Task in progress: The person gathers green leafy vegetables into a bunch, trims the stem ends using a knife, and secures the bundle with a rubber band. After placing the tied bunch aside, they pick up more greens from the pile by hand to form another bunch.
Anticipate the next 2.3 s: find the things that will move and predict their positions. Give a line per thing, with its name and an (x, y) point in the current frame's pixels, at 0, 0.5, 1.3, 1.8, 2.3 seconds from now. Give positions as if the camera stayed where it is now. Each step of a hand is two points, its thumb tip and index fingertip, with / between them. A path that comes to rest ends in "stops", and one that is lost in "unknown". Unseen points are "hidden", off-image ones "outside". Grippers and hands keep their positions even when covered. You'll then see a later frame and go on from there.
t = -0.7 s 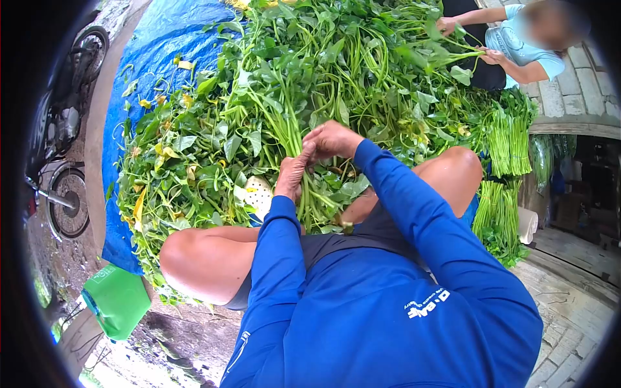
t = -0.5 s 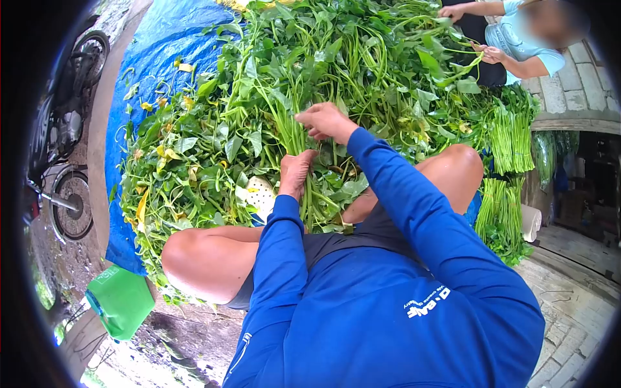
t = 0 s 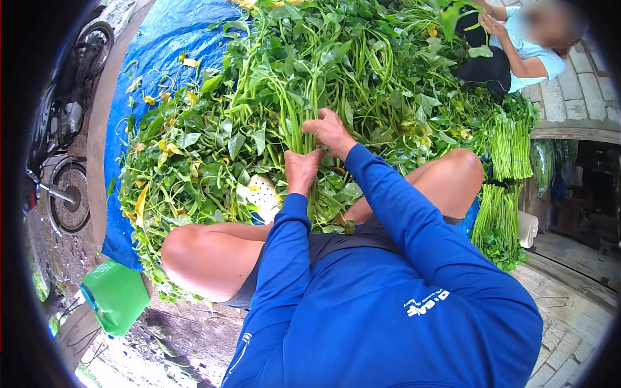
bunch of long-stemmed leafy greens: (299, 124) (302, 116) (281, 124) (251, 134) (248, 135)
left hand: (321, 151)/(302, 155) (323, 150)/(295, 154) (301, 125)/(300, 135) (268, 120)/(268, 140) (256, 125)/(265, 151)
right hand: (305, 129)/(311, 121) (306, 118)/(311, 110) (325, 168)/(332, 166) (322, 208)/(317, 197) (308, 192)/(303, 186)

